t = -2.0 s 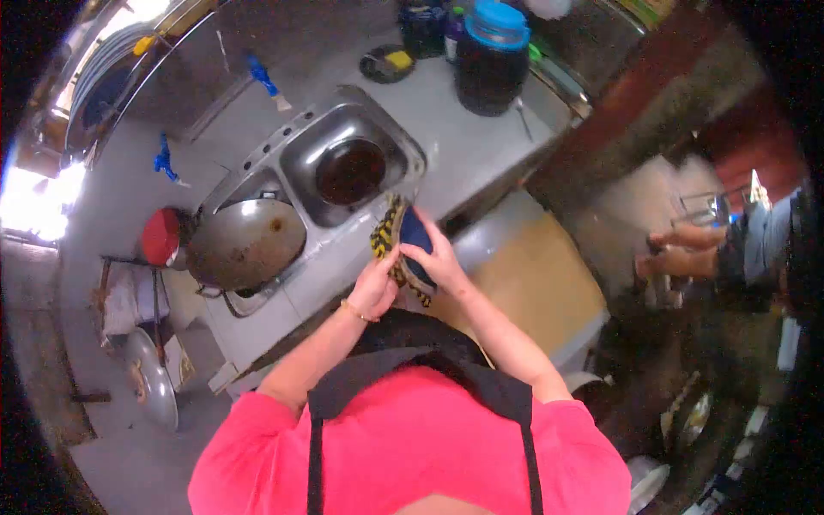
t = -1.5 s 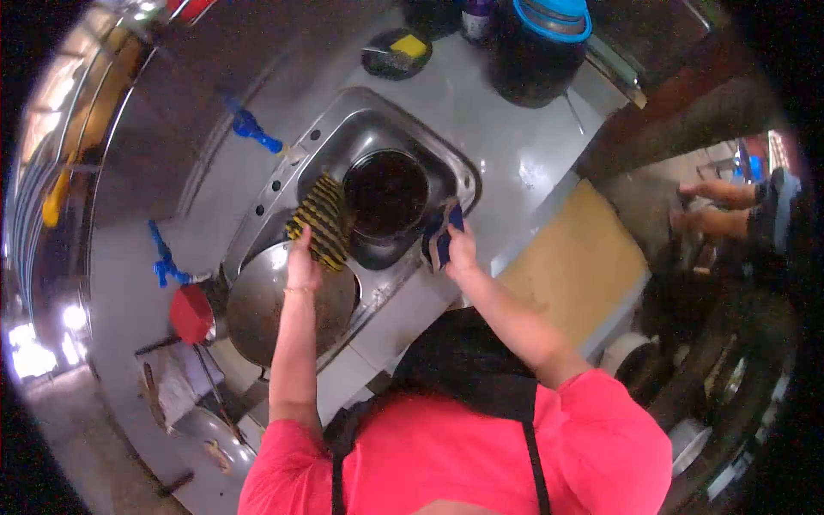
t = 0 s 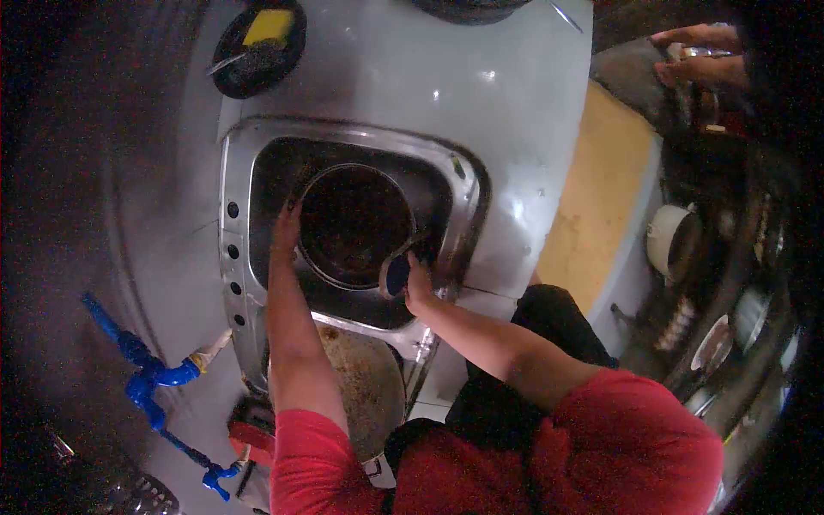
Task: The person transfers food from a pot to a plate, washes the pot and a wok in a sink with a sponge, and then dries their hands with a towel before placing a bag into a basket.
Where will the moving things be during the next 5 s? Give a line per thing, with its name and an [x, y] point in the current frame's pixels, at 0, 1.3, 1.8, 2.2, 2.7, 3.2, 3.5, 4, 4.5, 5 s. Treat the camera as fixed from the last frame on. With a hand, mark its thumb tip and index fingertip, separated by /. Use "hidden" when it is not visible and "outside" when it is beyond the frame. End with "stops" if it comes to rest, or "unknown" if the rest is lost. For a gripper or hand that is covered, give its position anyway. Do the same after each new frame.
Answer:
yellow and black striped potholder: [291, 206] [270, 295] [641, 360] [699, 375] [690, 375] [691, 389] [691, 395] [714, 365] [555, 452] [586, 387]
blue potholder: [399, 272] [515, 323] [671, 387] [675, 419] [660, 432] [662, 432] [649, 440] [774, 375] hidden hidden
steel pot of dark liquid: [355, 227] [426, 319] [666, 378] [690, 411] [683, 413] [686, 419] [686, 419] hidden hidden hidden
left hand: [297, 201]/[294, 190] [266, 293]/[290, 263] [652, 356]/[643, 335] [704, 375]/[698, 372] [693, 382]/[689, 372] [696, 396]/[694, 383] [704, 392]/[693, 387] [726, 364]/[709, 358] [537, 475]/[544, 445] [577, 395]/[581, 394]
right hand: [407, 251]/[407, 251] [532, 310]/[514, 301] [685, 384]/[673, 371] [683, 418]/[676, 413] [667, 432]/[663, 427] [670, 430]/[668, 426] [655, 438]/[653, 440] [768, 373]/[774, 375] [671, 271]/[665, 254] [408, 480]/[365, 472]

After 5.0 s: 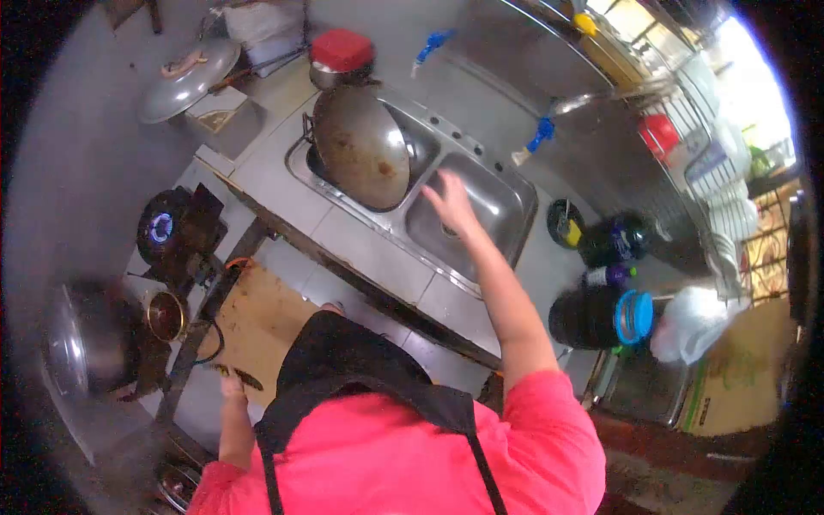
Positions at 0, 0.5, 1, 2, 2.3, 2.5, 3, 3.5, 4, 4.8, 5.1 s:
yellow and black striped potholder: [241, 377] [224, 343] [207, 300] [246, 372] [250, 382] [240, 370] [242, 370] [242, 377] [240, 374] [241, 370] [231, 358]
left hand: [237, 365]/[227, 372] [240, 376]/[235, 386] [198, 300]/[203, 320] [251, 389]/[237, 386] [250, 387]/[236, 382] [246, 385]/[232, 379] [243, 386]/[229, 375] [239, 388]/[229, 377] [234, 385]/[227, 373] [235, 384]/[224, 367] [227, 376]/[217, 359]
right hand: [425, 187]/[442, 168] [422, 32]/[435, 28] [423, 31]/[423, 27] [398, 74]/[382, 81] [362, 76]/[348, 88] [400, 78]/[386, 83] [362, 113]/[354, 126] [380, 87]/[369, 97] [400, 85]/[389, 91] [392, 78]/[379, 84] [380, 59]/[364, 65]

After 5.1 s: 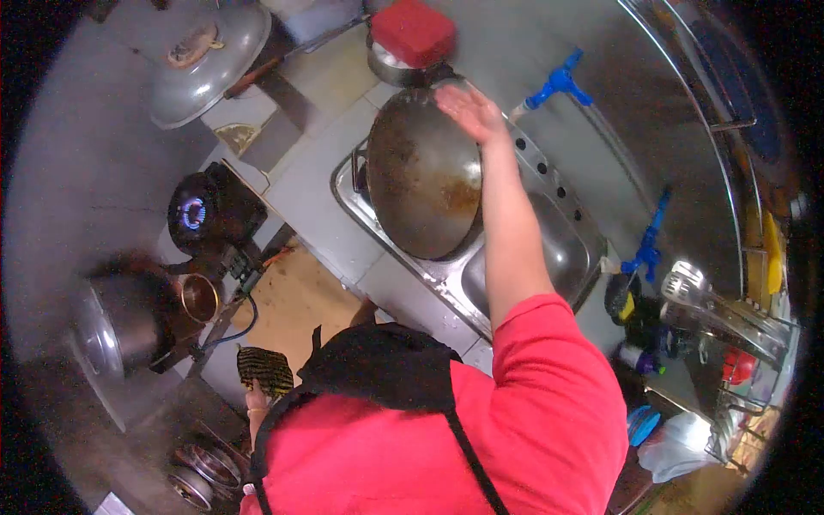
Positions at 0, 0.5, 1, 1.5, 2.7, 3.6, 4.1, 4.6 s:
yellow and black striped potholder: [265, 370] [263, 376] [272, 364] [281, 350] [302, 444] [307, 424] [301, 412] [313, 246]
yellow sponge with scouring pad: [627, 305] [627, 305] [627, 305] [627, 305] [635, 289] [639, 291] [653, 306] [559, 206]
left hand: [261, 387]/[252, 370] [264, 390]/[252, 375] [251, 338]/[245, 319] [279, 364]/[267, 345] [303, 454]/[285, 443] [308, 441]/[291, 428] [288, 408]/[281, 402] [292, 235]/[300, 231]
right hand: [472, 83]/[446, 84] [436, 117]/[419, 127] [498, 152]/[492, 156] [606, 303]/[605, 307] [632, 300]/[641, 295] [630, 295]/[636, 297] [650, 300]/[646, 300] [559, 215]/[558, 209]

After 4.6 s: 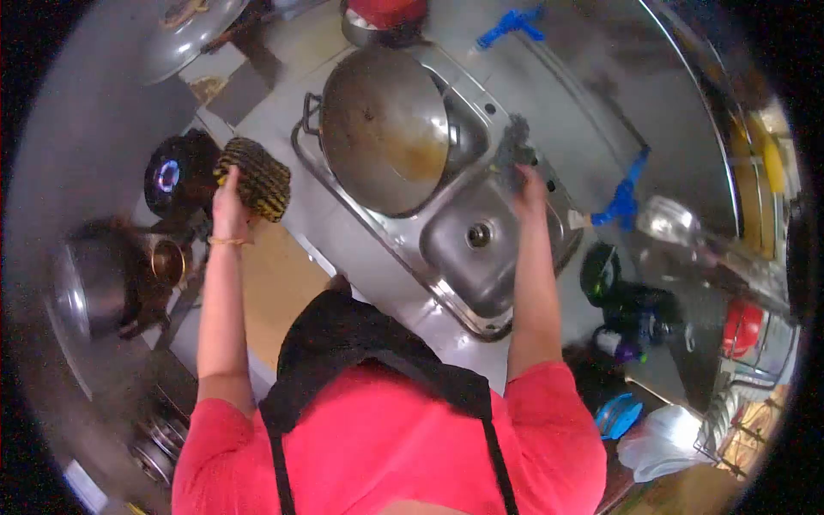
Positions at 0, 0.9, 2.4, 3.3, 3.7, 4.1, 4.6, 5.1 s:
yellow and black striped potholder: [255, 178] [301, 113] [307, 109] [311, 102] [312, 98] [310, 103] [309, 105] [308, 109]
yellow sponge with scouring pad: [519, 152] [381, 183] [368, 174] [350, 115] [347, 104] [349, 87] [342, 158] [331, 134]
left hand: [234, 163]/[245, 164] [287, 108]/[296, 121] [310, 100]/[303, 104] [313, 97]/[305, 100] [313, 97]/[307, 98] [311, 99]/[305, 102] stops
right hand: [520, 162]/[519, 157] [385, 183]/[383, 179] [363, 179]/[369, 169] [345, 122]/[353, 107] [351, 121]/[359, 110] [345, 91]/[351, 83] [348, 162]/[343, 155] [331, 142]/[331, 137]

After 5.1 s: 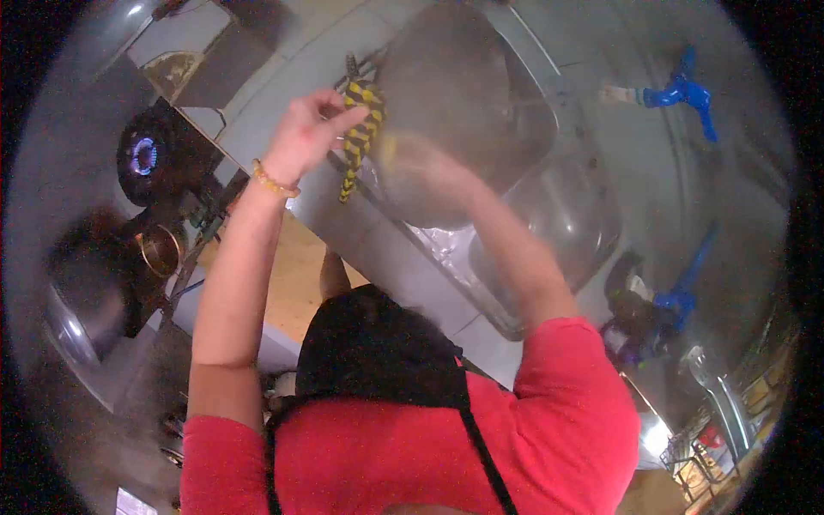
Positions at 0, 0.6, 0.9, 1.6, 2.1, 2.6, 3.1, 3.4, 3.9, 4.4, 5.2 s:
large metal wok: [447, 116] [440, 104] [430, 104] [436, 77] [436, 81] [457, 89] [452, 84] [452, 81] [444, 72] [441, 75] [424, 68]
yellow sponge with scouring pad: [389, 148] [459, 166] [404, 62] [480, 102] [455, 17] [390, 169] [458, 73] [398, 71] [450, 76] [399, 115] [431, 143]
right hand: [393, 169]/[386, 150] [437, 153]/[435, 138] [398, 96]/[393, 85] [475, 103]/[486, 93] [445, 21]/[468, 9] [399, 177]/[391, 157] [461, 75]/[467, 63] [402, 75]/[404, 63] [442, 74]/[441, 70] [419, 106]/[413, 100] [403, 128]/[405, 106]

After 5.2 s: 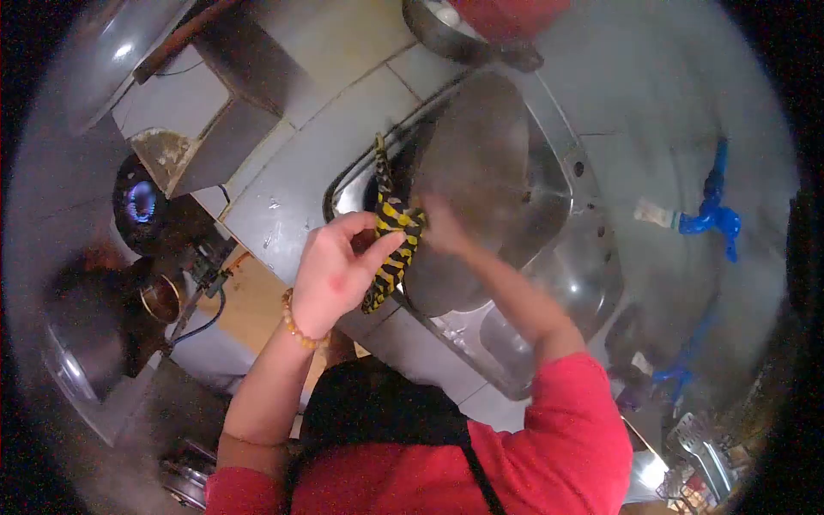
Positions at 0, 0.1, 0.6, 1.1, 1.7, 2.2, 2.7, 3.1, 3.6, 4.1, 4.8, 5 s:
yellow and black striped potholder: [395, 238] [396, 239] [393, 240] [395, 233] [399, 229] [399, 228] [401, 227] [401, 227] [403, 220] [398, 223] stops
large metal wok: [469, 193] [463, 199] [454, 201] [467, 199] [475, 202] [478, 207] [477, 208] [486, 198] [489, 187] [495, 197] [490, 187] [489, 186]
yellow sponge with scouring pad: [445, 217] [448, 219] [456, 153] [479, 143] [473, 167] [432, 287] [445, 125] [484, 218] [489, 99] [418, 223] [495, 98] [405, 231]
left hand: [397, 235]/[381, 234] [395, 234]/[379, 236] [394, 239]/[378, 232] [397, 232]/[381, 228] [400, 228]/[383, 227] [401, 227]/[390, 234] [401, 224]/[381, 229] [407, 226]/[391, 223] [407, 226]/[396, 218] stops
right hand: [422, 213]/[424, 189] [445, 214]/[443, 197] [449, 157]/[457, 140] [462, 146]/[469, 136] [473, 162]/[476, 151] [442, 291]/[426, 274] [444, 134]/[453, 110] [478, 227]/[477, 212] [488, 109]/[505, 96] [425, 224]/[420, 200] [492, 104]/[511, 89] [421, 230]/[420, 208]

